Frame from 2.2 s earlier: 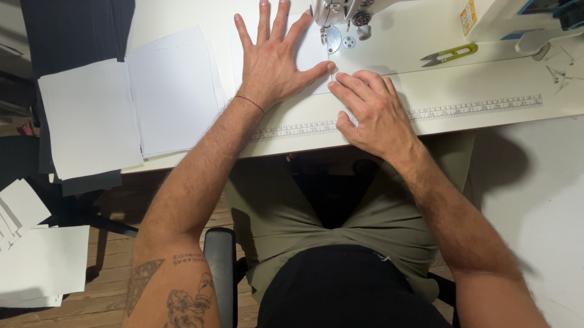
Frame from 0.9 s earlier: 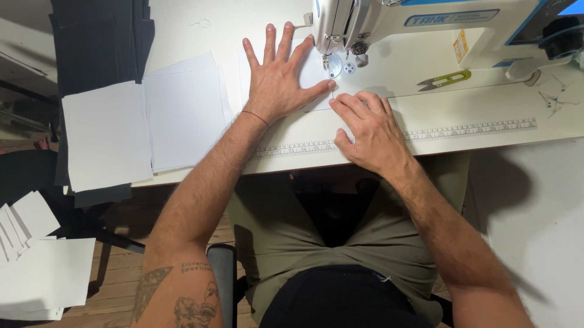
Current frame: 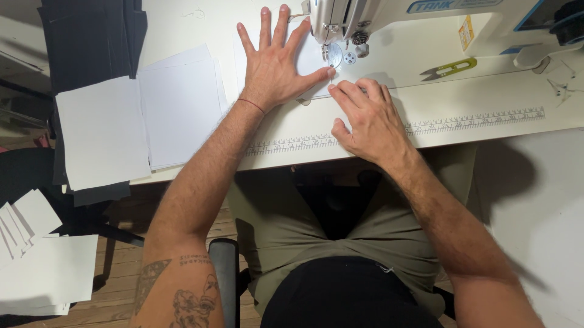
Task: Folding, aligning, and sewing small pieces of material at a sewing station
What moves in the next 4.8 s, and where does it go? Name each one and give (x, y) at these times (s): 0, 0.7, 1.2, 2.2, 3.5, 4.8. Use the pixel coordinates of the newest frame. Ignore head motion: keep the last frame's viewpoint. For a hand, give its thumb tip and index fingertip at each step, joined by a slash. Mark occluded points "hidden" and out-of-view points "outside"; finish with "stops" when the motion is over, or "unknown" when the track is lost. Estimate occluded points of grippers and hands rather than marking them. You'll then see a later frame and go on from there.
white fabric piece: (284, 60) (282, 51) (282, 44) (282, 37) (287, 28) (282, 33)
left hand: (333, 72)/(308, 20) (319, 86)/(310, 26) (317, 79)/(312, 22) (317, 70)/(311, 21) (316, 59)/(310, 14) (320, 55)/(313, 9)
right hand: (339, 119)/(333, 87) (335, 114)/(331, 76) (333, 111)/(331, 72) (326, 102)/(333, 65) (533, 80)/(540, 68) (499, 99)/(533, 59)

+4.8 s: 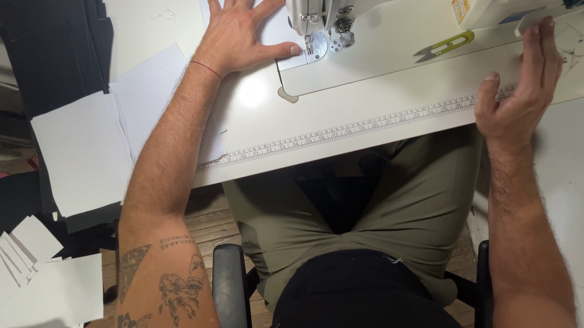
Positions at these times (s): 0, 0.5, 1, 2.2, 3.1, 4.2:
white fabric piece: (255, 27) hidden hidden (249, 21) (240, 50) (279, 203)
yellow-green thread snips: (445, 46) (445, 46) (445, 46) (445, 46) (445, 46) (358, 120)
right hand: (496, 75)/(530, 29) (499, 77)/(518, 33) (491, 77)/(553, 22) (378, 28)/(390, 30) (419, 62)/(397, 42) (350, 99)/(344, 119)

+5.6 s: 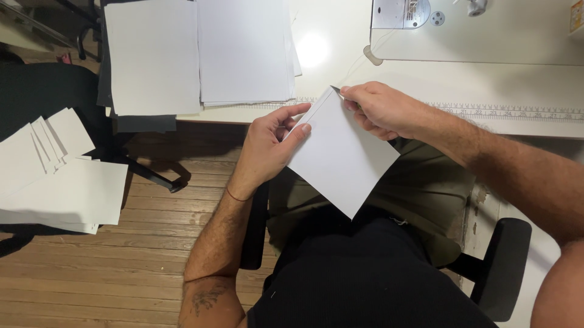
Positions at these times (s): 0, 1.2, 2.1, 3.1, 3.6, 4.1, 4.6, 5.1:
white fabric piece: (341, 152) (403, 140) (440, 266) (427, 248) (423, 248) (410, 220) (422, 254) (415, 240)
yellow-green thread snips: (345, 94) (509, 140) (470, 199) (451, 183) (446, 186) (450, 155) (461, 194) (464, 158)
left hand: (306, 127)/(307, 106) (366, 110)/(368, 112) (554, 200)/(529, 192) (523, 169)/(503, 166) (511, 169)/(495, 171) (448, 129)/(449, 124) (493, 159)/(487, 153) (471, 149)/(469, 143)
right hand: (344, 91)/(351, 111) (456, 148)/(483, 163) (517, 226)/(495, 217) (496, 190)/(471, 201) (482, 199)/(474, 198) (457, 159)/(430, 151) (514, 217)/(460, 209) (527, 174)/(458, 175)

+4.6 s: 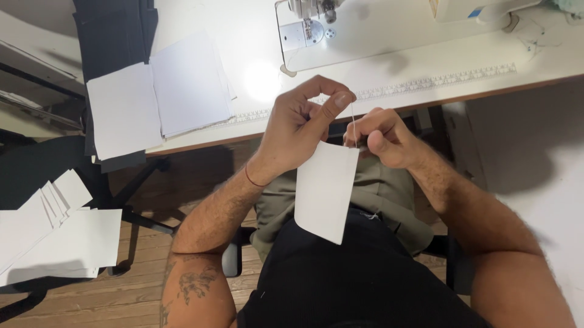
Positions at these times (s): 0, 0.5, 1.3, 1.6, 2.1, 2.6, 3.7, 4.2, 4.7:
white fabric piece: (326, 191) (317, 183) (340, 206) (337, 205) (328, 202) (326, 193) (365, 154) (363, 175) (353, 209)
yellow-green thread snips: (361, 144) (370, 121) (379, 159) (375, 160) (375, 156) (379, 126) (409, 113) (394, 124) (374, 177)
left hand: (342, 97)/(349, 99) (332, 97)/(340, 97) (364, 105)/(371, 107) (362, 106)/(370, 107) (361, 108)/(368, 110) (351, 102)/(357, 105) (352, 135)/(343, 138) (355, 159)/(339, 153) (366, 199)/(348, 174)
right hand: (372, 137)/(362, 155) (396, 111)/(367, 135) (399, 155)/(373, 170) (386, 158)/(380, 173) (392, 146)/(379, 167) (433, 115)/(378, 134) (368, 124)/(406, 132) (405, 123)/(405, 142) (382, 179)/(385, 185)

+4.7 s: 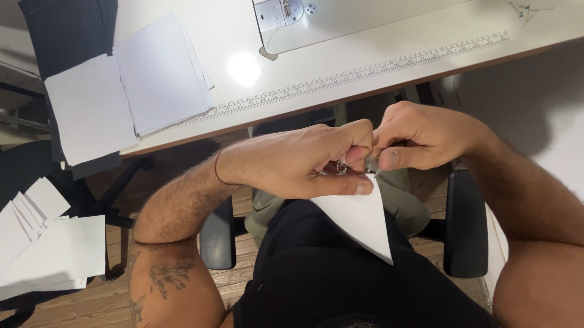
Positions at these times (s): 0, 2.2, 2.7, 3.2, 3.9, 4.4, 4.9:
white fabric piece: (360, 211) (309, 106) (206, 52) (124, 9) stops
white fabric piece: (162, 77) (162, 77) (162, 77) (162, 77) (254, 105) (282, 115) (297, 97)
yellow-green thread snips: (372, 164) (446, 30) stops
left hand: (367, 190)/(345, 164) (264, 124)/(272, 99) unknown
right hand: (381, 166)/(384, 171) (332, 94)/(329, 80) (218, 134)/(204, 122) (245, 116)/(238, 101) (286, 49)/(251, 69) (291, 75)/(285, 59) (328, 81)/(339, 56)

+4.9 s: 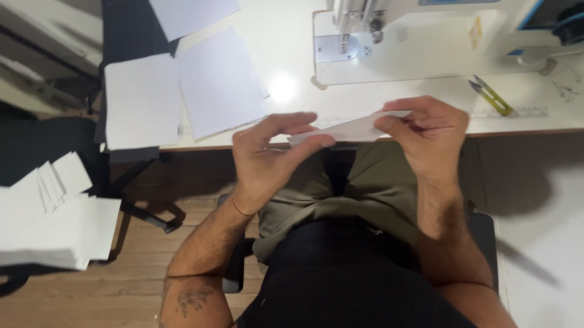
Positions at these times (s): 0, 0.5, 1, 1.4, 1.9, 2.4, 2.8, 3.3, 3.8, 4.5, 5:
white fabric piece: (349, 130) (488, 181) (473, 153) (372, 131) (365, 126) (357, 131) (358, 137) (360, 133) (356, 137) (358, 144) (349, 141)
left hand: (333, 137)/(319, 113) (443, 125)/(457, 115) (420, 139)/(425, 113) (342, 104)/(353, 96) (332, 127)/(352, 124) (353, 126)/(346, 103) (352, 124)/(352, 115) (351, 121)/(349, 117) (349, 122)/(347, 124) (347, 126)/(348, 107) (339, 113)/(335, 111)
right hand: (377, 120)/(393, 100) (553, 169)/(556, 143) (504, 157)/(520, 132) (396, 103)/(398, 92) (363, 121)/(359, 110) (360, 124)/(357, 123) (362, 125)/(356, 121) (373, 125)/(366, 123) (370, 130)/(363, 126) (357, 123)/(355, 126) (369, 130)/(361, 129)

